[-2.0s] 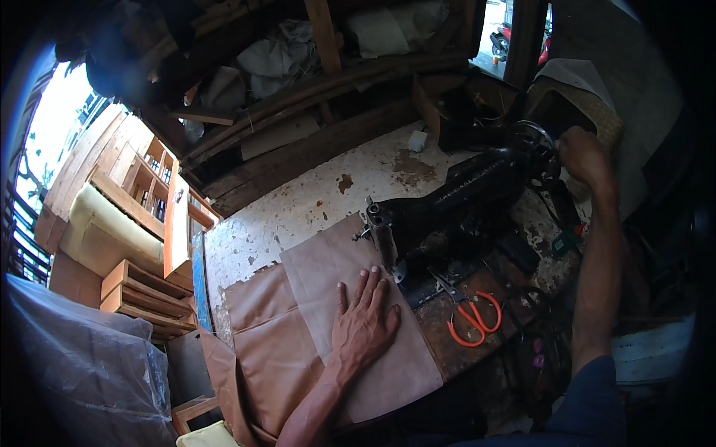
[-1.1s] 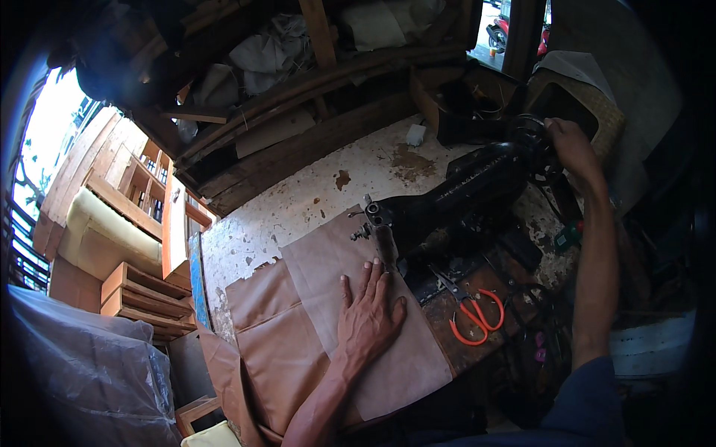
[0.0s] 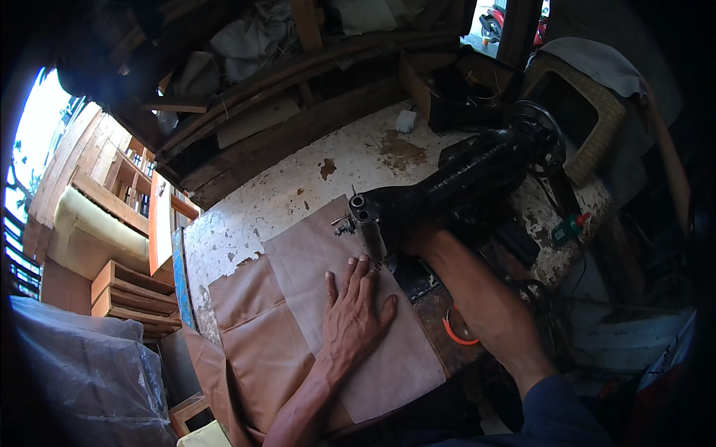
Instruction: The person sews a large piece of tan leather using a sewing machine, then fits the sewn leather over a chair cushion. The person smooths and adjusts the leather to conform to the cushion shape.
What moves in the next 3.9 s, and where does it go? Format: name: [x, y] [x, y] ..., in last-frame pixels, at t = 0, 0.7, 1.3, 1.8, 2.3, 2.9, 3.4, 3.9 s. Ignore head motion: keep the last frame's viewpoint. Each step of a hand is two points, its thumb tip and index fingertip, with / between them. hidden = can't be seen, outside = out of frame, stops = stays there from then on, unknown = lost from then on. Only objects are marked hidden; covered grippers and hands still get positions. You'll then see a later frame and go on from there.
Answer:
large tan leather piece with pale panel: [304, 318] [301, 313] [302, 313] [298, 309] [297, 305] [303, 331] [305, 335] [298, 323]
left hand: [391, 299]/[370, 269] [387, 290]/[367, 261] [389, 295]/[368, 265] [386, 287]/[362, 256] [379, 281]/[358, 249] [377, 380]/[379, 370] [387, 373]/[398, 345] [388, 378]/[406, 353]
right hand: [363, 221]/[354, 210] [371, 215]/[360, 204] [369, 219]/[361, 207] [392, 228]/[389, 220] [406, 369]/[401, 349] [417, 380]/[416, 365] [413, 278]/[408, 269] [361, 240]/[354, 218]

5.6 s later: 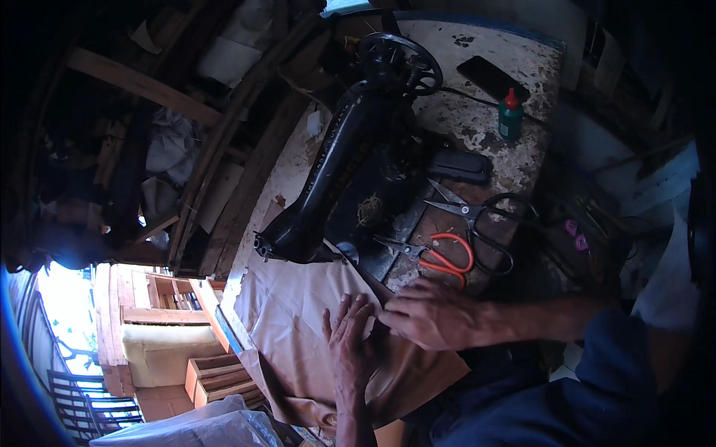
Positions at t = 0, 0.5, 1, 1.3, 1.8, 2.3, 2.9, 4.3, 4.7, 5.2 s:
large tan leather piece with pale panel: [319, 333] [318, 334] [315, 333] [308, 330] [303, 324] [300, 321] stops
left hand: [370, 324]/[372, 304] [389, 324]/[385, 300] [385, 318]/[380, 292] [380, 312]/[374, 287] [374, 301]/[366, 278] [367, 302]/[365, 277] [366, 301]/[365, 274] [365, 298]/[365, 276] [365, 295]/[364, 274] [362, 289]/[356, 269]
right hand: [394, 315]/[385, 305] [423, 353]/[405, 336] [414, 354]/[401, 330] [406, 351]/[395, 324] [399, 342]/[387, 313] [392, 334]/[381, 310] stops

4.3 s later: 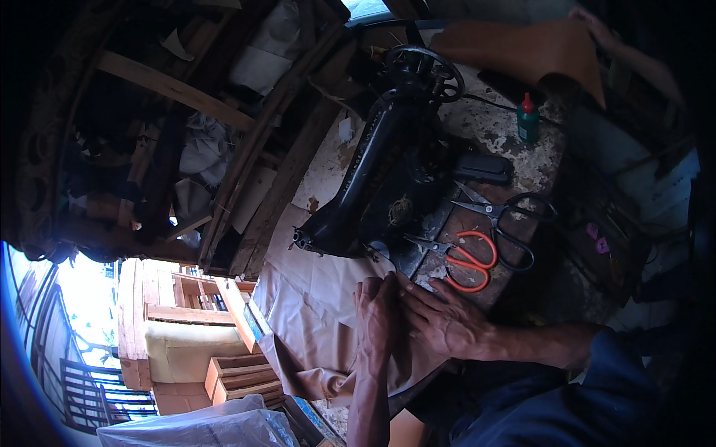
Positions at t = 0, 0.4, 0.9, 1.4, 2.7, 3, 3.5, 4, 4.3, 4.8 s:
left hand: [392, 294]/[392, 273] [392, 292]/[391, 271] [389, 286]/[384, 267] [377, 291]/[379, 270] [386, 285]/[381, 266] [389, 284]/[383, 265] [395, 284]/[387, 262] [391, 286]/[384, 260] stops
right hand: [412, 334]/[402, 305] [413, 333]/[403, 305] [415, 331]/[406, 304] [418, 331]/[407, 304] [419, 330]/[410, 304] [420, 331]/[411, 306] [420, 329]/[413, 307] [353, 223]/[345, 211] [356, 222]/[351, 209] [358, 220]/[356, 210]

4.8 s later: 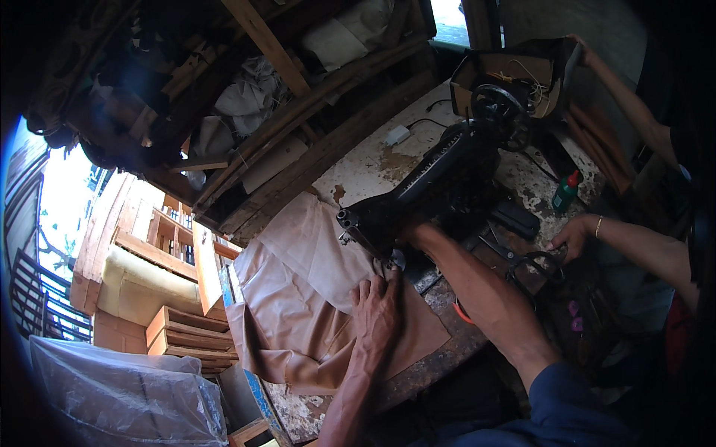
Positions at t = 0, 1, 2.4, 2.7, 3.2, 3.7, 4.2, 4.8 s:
large tan leather piece with pale panel: [322, 302] [319, 303] [314, 302] [316, 302] [312, 302] [310, 299] [309, 307] [309, 309]
left hand: [389, 295]/[394, 266] [392, 303]/[398, 281] [387, 308]/[392, 284] [393, 307]/[397, 285] [393, 302]/[395, 281] [385, 297]/[388, 272] [389, 307]/[399, 288] [397, 306]/[402, 287]
right hand: [377, 224]/[376, 214] [408, 358]/[396, 330] [391, 365]/[392, 330] [393, 363]/[392, 334] [390, 359]/[392, 333] [380, 356]/[383, 326] [382, 353]/[384, 324] [391, 352]/[384, 325]

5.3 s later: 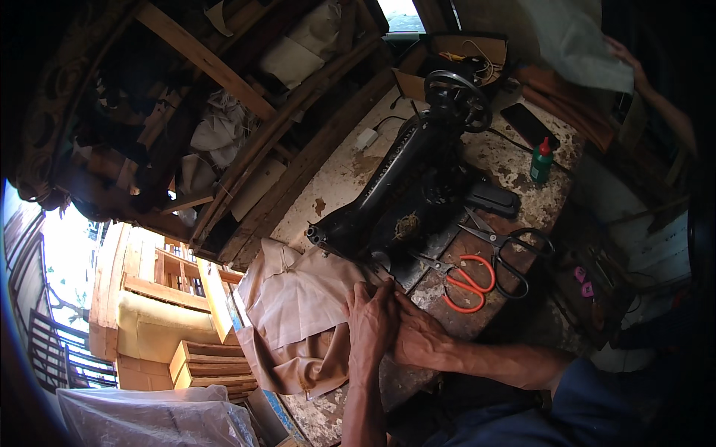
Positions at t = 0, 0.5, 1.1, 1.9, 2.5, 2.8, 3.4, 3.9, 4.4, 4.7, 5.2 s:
large tan leather piece with pale panel: [304, 322] [302, 324] [303, 322] [295, 319] [293, 314] [291, 312] [273, 350] [286, 374] [325, 407] [325, 401] [316, 424]
orange-handled scissors: [459, 277] [459, 277] [459, 277] [459, 277] [459, 277] [459, 277] [453, 290] [350, 358] [449, 275] [461, 263] [461, 263]
left hand: [390, 298]/[389, 280] [394, 286]/[389, 270] [390, 293]/[387, 277] [378, 283]/[381, 269] [369, 269]/[368, 252] [361, 267]/[355, 247] [316, 339]/[307, 325] [339, 372]/[335, 367] [424, 431]/[425, 419] [311, 430]/[298, 428] [241, 405]/[243, 390]
right hand: [389, 344]/[378, 323] [385, 333]/[367, 302] [386, 336]/[370, 311] [370, 323]/[356, 297] [395, 235]/[396, 237] [369, 191]/[341, 216] [466, 296]/[454, 258] [341, 342]/[354, 353] [430, 312]/[424, 287] [373, 437]/[350, 419] [351, 412]/[346, 386]

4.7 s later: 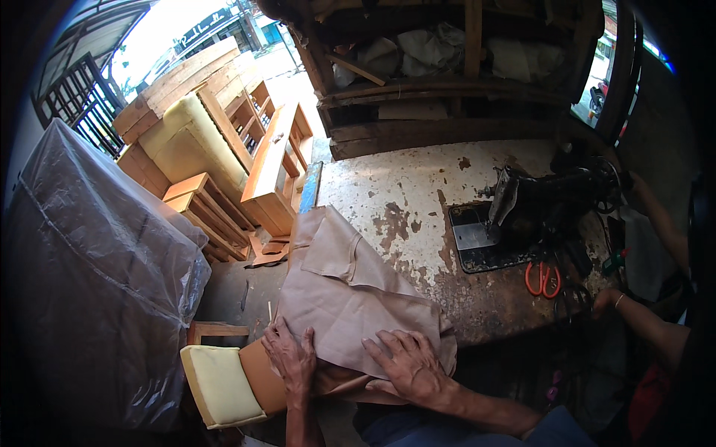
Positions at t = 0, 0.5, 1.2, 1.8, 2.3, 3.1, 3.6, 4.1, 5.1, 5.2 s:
large tan leather piece with pale panel: [352, 311] [365, 321] [397, 301] [404, 295] [402, 300] [419, 292] [426, 285] stops
left hand: [300, 331]/[290, 320] [338, 246]/[350, 233] [443, 329]/[440, 301] [458, 311]/[462, 283] [461, 314]/[465, 285] [488, 284]/[488, 252] [487, 274]/[486, 243] stops
right hand: [375, 373]/[374, 341] [388, 334]/[398, 307] [488, 311]/[489, 301] [503, 290]/[519, 259] [491, 271]/[499, 266] [495, 253]/[498, 234] [494, 210]/[489, 206] [483, 233]/[479, 223] [489, 206]/[489, 198] [492, 207]/[491, 201]

